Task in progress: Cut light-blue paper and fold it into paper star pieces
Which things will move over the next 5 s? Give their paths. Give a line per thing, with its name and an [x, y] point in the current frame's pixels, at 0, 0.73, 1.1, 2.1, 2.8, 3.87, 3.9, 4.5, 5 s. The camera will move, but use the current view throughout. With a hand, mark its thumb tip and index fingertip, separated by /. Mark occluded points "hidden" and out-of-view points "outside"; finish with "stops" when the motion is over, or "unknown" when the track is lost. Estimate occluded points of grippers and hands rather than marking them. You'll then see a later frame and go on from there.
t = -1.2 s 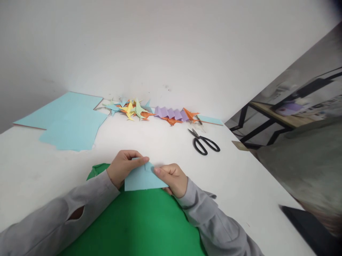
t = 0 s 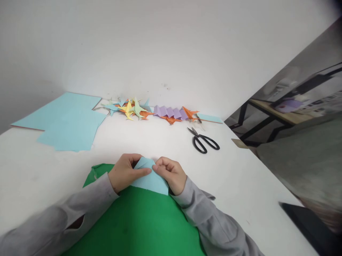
folded light-blue paper piece: [150, 177] [152, 179] [152, 178] [150, 181] [152, 183] [152, 182] [152, 182] [151, 183] [151, 187]
left hand: [152, 170]/[145, 171] [150, 165]/[153, 159] [150, 166]/[154, 165] [156, 172]/[141, 179] [153, 165]/[143, 177] [150, 171]/[152, 166] [150, 171]/[152, 166] [154, 178]/[150, 168] [154, 180]/[152, 169]

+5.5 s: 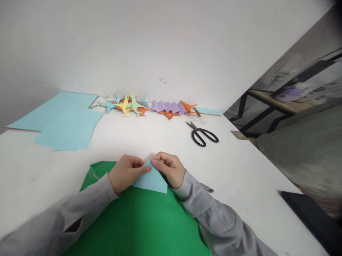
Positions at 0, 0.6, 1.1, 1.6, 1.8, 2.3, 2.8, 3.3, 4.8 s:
folded light-blue paper piece: [150, 178] [149, 177] [149, 178] [149, 179] [149, 180] [148, 182] [148, 187] [148, 187] [150, 190]
left hand: [153, 168]/[147, 175] [153, 163]/[139, 174] [153, 166]/[136, 174] [152, 169]/[135, 174] [151, 170]/[136, 174] [154, 175]/[136, 176] [153, 179]/[136, 180] [153, 180]/[136, 179] [153, 179]/[143, 185]
right hand: [149, 161]/[153, 167] [148, 163]/[154, 166] [146, 165]/[153, 166] [146, 165]/[152, 167] [145, 167]/[152, 168] [144, 167]/[152, 170] [144, 166]/[150, 172] [150, 156]/[152, 172] [142, 171]/[153, 175]

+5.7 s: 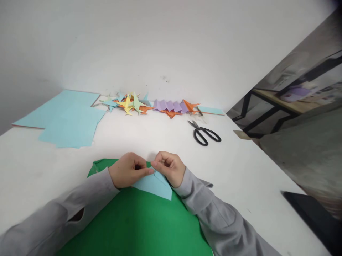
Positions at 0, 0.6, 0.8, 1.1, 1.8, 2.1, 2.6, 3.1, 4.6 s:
folded light-blue paper piece: [154, 183] [156, 175] [156, 175] [154, 176] [152, 182] [153, 182] [153, 185] [153, 178] [149, 182]
left hand: [153, 171]/[136, 174] [151, 161]/[131, 165] [150, 159]/[129, 163] [147, 151]/[140, 159] [155, 167]/[148, 171] [154, 165]/[148, 171] [155, 167]/[144, 171] [153, 162]/[144, 169] [155, 170]/[146, 172]
right hand: [149, 162]/[158, 168] [156, 155]/[162, 161] [157, 152]/[163, 160] [154, 155]/[161, 163] [149, 161]/[156, 168] [153, 155]/[156, 166] [147, 162]/[159, 168] [157, 151]/[154, 161] [147, 165]/[154, 170]

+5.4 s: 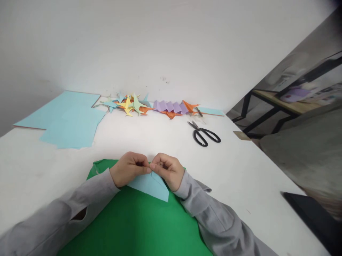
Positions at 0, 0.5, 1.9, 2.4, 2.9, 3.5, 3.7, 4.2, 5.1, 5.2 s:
folded light-blue paper piece: [151, 185] [150, 185] [150, 181] [158, 177] [154, 184] [152, 175] [152, 176] [153, 177] [147, 183] [148, 185]
left hand: [153, 169]/[144, 173] [151, 168]/[147, 174] [148, 167]/[145, 170] [143, 169]/[139, 169] [157, 178]/[153, 182] [156, 169]/[151, 172] [157, 170]/[151, 173] [153, 175]/[152, 180] [153, 168]/[152, 163] [154, 171]/[152, 170]
right hand: [149, 164]/[155, 170] [150, 167]/[153, 171] [152, 164]/[157, 168] [161, 158]/[165, 163] [151, 167]/[157, 168] [150, 164]/[157, 170] [149, 166]/[156, 170] [149, 168]/[156, 171] [144, 175]/[158, 175] [144, 176]/[157, 177]

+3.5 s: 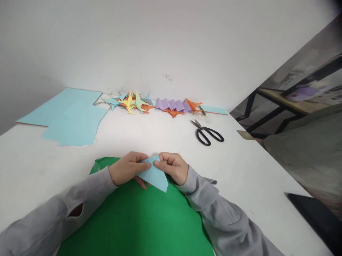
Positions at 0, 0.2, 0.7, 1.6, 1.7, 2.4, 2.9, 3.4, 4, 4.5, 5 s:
folded light-blue paper piece: [154, 173] [155, 174] [155, 175] [149, 181] [150, 183] [154, 194] [154, 192] [152, 189] [146, 175] [142, 167] [145, 171]
left hand: [158, 167]/[153, 170] [160, 168]/[153, 171] [155, 173]/[154, 178] [155, 166]/[154, 161] [156, 169]/[154, 168] [151, 175]/[150, 180] [149, 172]/[152, 179] [154, 172]/[149, 176] [146, 156]/[143, 161] [150, 157]/[132, 161] [152, 158]/[134, 164]
right hand: [152, 162]/[159, 168] [151, 164]/[158, 168] [151, 166]/[158, 169] [147, 173]/[160, 173] [146, 174]/[159, 175] [151, 178]/[159, 182] [151, 175]/[155, 180] [153, 173]/[154, 178] [156, 167]/[159, 174] [156, 164]/[161, 173] [150, 165]/[154, 166]

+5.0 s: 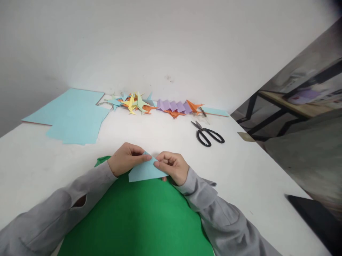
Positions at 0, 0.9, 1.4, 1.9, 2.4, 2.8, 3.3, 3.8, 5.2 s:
folded light-blue paper piece: [146, 169] [149, 166] [149, 170] [149, 172] [149, 173] [149, 173] [154, 171] [155, 171] [154, 174]
left hand: [153, 158]/[135, 163] [153, 157]/[154, 158] [151, 160]/[154, 158] [154, 162]/[153, 158] [154, 164]/[154, 155] [154, 165]/[155, 157] [155, 165]/[156, 157] [155, 166]/[155, 157] [155, 168]/[156, 161]
right hand: [152, 164]/[155, 165] [152, 162]/[151, 153] [154, 161]/[153, 157] [151, 165]/[154, 164] [153, 165]/[157, 166] [153, 166]/[155, 162] [153, 162]/[158, 162] [155, 160]/[159, 163] [152, 164]/[158, 169]

